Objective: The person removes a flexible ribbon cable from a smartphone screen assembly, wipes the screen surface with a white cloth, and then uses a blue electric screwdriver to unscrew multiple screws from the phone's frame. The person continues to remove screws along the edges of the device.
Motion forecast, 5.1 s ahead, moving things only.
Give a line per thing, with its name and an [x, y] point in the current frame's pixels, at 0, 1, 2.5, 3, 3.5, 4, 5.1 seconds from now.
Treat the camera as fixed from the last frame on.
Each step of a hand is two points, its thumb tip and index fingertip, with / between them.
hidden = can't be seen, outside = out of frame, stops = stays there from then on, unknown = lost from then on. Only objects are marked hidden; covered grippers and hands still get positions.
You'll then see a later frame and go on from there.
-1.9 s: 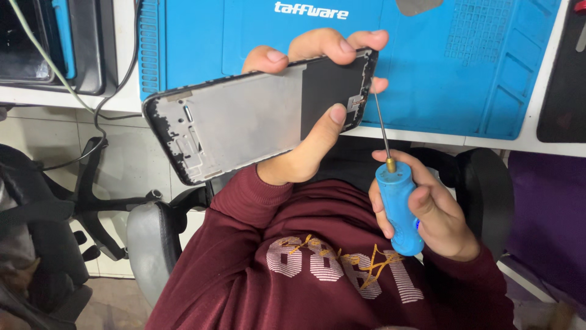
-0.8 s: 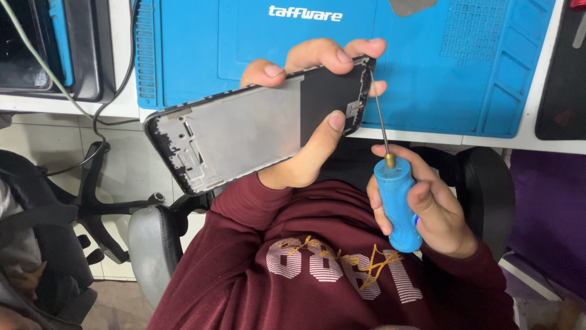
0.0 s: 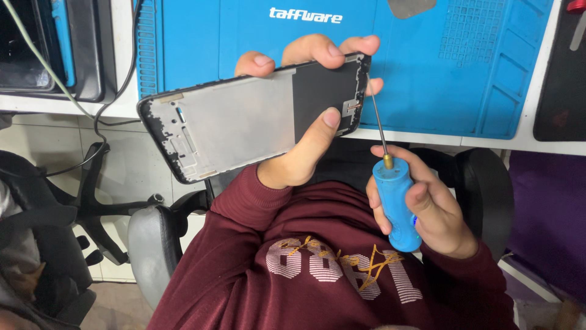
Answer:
smartphone frame: [255, 117] [257, 99] [251, 102] [285, 126] [283, 132] [245, 76] [266, 74]
blue electric screwdriver: [395, 193] [402, 187] [425, 197] [392, 164] [381, 163] [424, 200] [412, 207]
left hand: [339, 111]/[277, 74] [334, 111]/[278, 56] [332, 119]/[283, 46] [355, 119]/[310, 81] [353, 120]/[308, 89] [171, 96]/[293, 47] [173, 65]/[317, 71]
right hand: [422, 189]/[375, 149] [428, 183]/[383, 142] [443, 195]/[399, 152] [374, 176]/[401, 92] [364, 177]/[391, 84] [430, 205]/[397, 162] [423, 207]/[383, 173]

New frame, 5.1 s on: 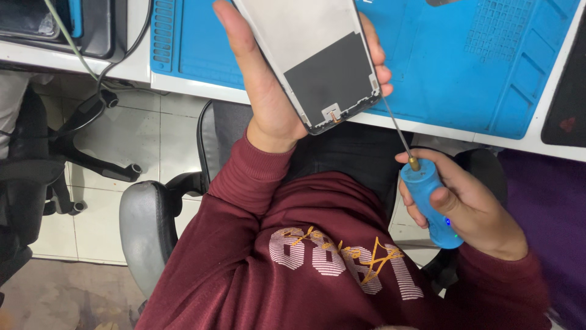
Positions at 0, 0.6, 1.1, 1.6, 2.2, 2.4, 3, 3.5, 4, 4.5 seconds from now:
smartphone frame: [304, 39] [304, 42] [300, 40] [305, 42] [302, 39] [302, 39] [311, 42] [313, 47] [313, 44] [307, 41]
blue electric screwdriver: [427, 192] [424, 193] [422, 195] [421, 189] [422, 187] [425, 189] [425, 182] [426, 177] [427, 175] [429, 186]
left hand: [206, 19]/[357, 41] [207, 18]/[357, 46] [206, 20]/[354, 34] [212, 25]/[357, 29] [211, 26]/[356, 39] [210, 26]/[357, 38] [221, 27]/[363, 32] [224, 29]/[367, 22] [223, 24]/[367, 1] [217, 22]/[363, 0]
right hand: [441, 191]/[397, 159] [438, 190]/[395, 158] [432, 195]/[395, 162] [435, 190]/[395, 155] [436, 186]/[395, 152] [438, 189]/[398, 154] [440, 180]/[399, 145] [441, 177]/[402, 139] [442, 177]/[406, 134] [439, 189]/[404, 146]

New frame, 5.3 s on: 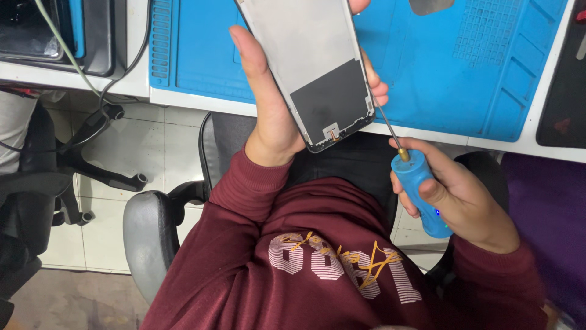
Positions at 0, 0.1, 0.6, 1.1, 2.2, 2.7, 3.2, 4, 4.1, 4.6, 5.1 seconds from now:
blue electric screwdriver: [416, 183] [416, 182] [412, 173] [410, 170] [407, 183] [405, 175] [402, 167] [403, 168] [403, 172] [414, 191] [404, 187]
left hand: [222, 41]/[354, 18] [222, 41]/[354, 15] [226, 42]/[357, 14] [232, 40]/[359, 29] [220, 39]/[349, 23] [224, 41]/[349, 26] [225, 44]/[350, 27] [232, 39]/[352, 34] [229, 38]/[349, 31] [215, 37]/[335, 35] [223, 38]/[339, 43]
right hand: [428, 184]/[393, 144] [427, 183]/[393, 143] [427, 171]/[390, 133] [424, 171]/[390, 129] [415, 185]/[385, 142] [417, 175]/[386, 133] [413, 165]/[384, 125] [416, 167]/[385, 125] [416, 172]/[385, 129] [421, 196]/[394, 147] [413, 189]/[384, 146]

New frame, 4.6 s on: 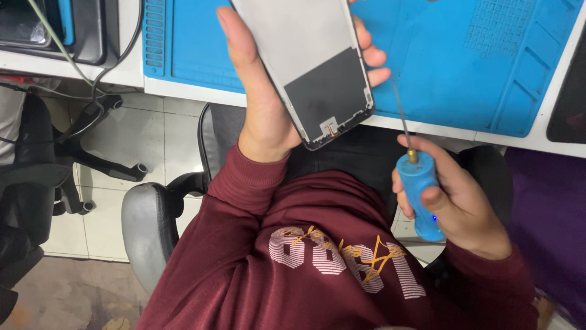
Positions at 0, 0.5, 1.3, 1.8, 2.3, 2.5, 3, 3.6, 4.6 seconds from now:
smartphone frame: [299, 50] [306, 52] [289, 39] [288, 39] [296, 45] [304, 49] [293, 45] [312, 27] [341, 46]
left hand: [215, 22]/[343, 21] [223, 23]/[347, 30] [203, 22]/[337, 30] [190, 33]/[331, 26] [204, 37]/[339, 25] [206, 38]/[342, 41] [205, 36]/[341, 32] [240, 24]/outside [275, 51]/[366, 25]

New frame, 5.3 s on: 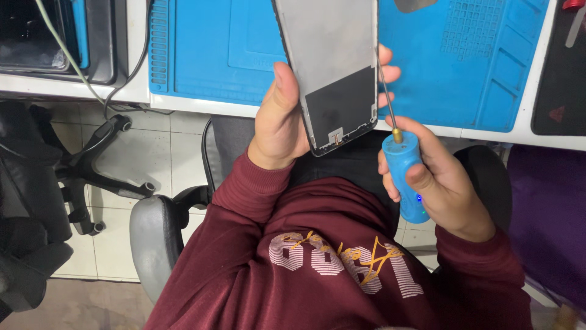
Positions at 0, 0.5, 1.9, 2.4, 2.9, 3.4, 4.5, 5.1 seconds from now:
smartphone frame: [332, 60] [336, 64] [337, 68] [325, 69] [325, 76] [324, 73] [322, 74] [329, 75]
left hand: [276, 67]/[359, 42] [278, 74]/[360, 35] [281, 90]/[351, 26] [279, 99]/[339, 18] [297, 122]/[339, 28] [301, 121]/[332, 23] [296, 119]/[339, 24] [306, 121]/[346, 30]

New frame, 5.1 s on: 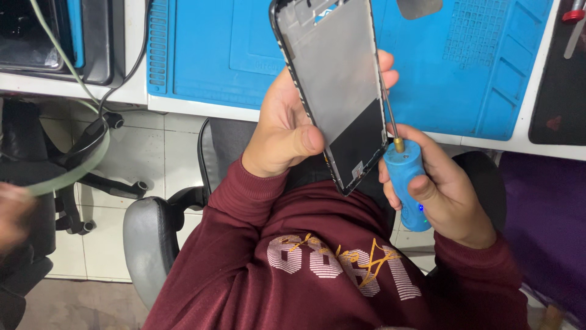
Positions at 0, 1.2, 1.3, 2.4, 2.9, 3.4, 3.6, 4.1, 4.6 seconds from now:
smartphone frame: [336, 89] [340, 89] [340, 89] [329, 84] [312, 78] [317, 78] [317, 78] [328, 84] [337, 93]
blue electric screwdriver: [407, 175] [413, 165] [413, 164] [409, 170] [423, 187] [411, 190] [410, 190] [414, 182] [417, 171]
left hand: [314, 137]/[353, 42] [305, 137]/[363, 42] [304, 135]/[365, 39] [294, 121]/[361, 48] [264, 111]/[342, 38] [264, 105]/[344, 34] [267, 104]/[345, 33] [280, 123]/[356, 39] [291, 133]/[358, 40]
right hand: [419, 180]/[389, 129] [426, 175]/[399, 116] [427, 175]/[399, 116] [419, 177]/[395, 122] [428, 198]/[405, 138] [420, 201]/[393, 143] [420, 201]/[394, 142] [426, 190]/[398, 134] [429, 182]/[402, 121]

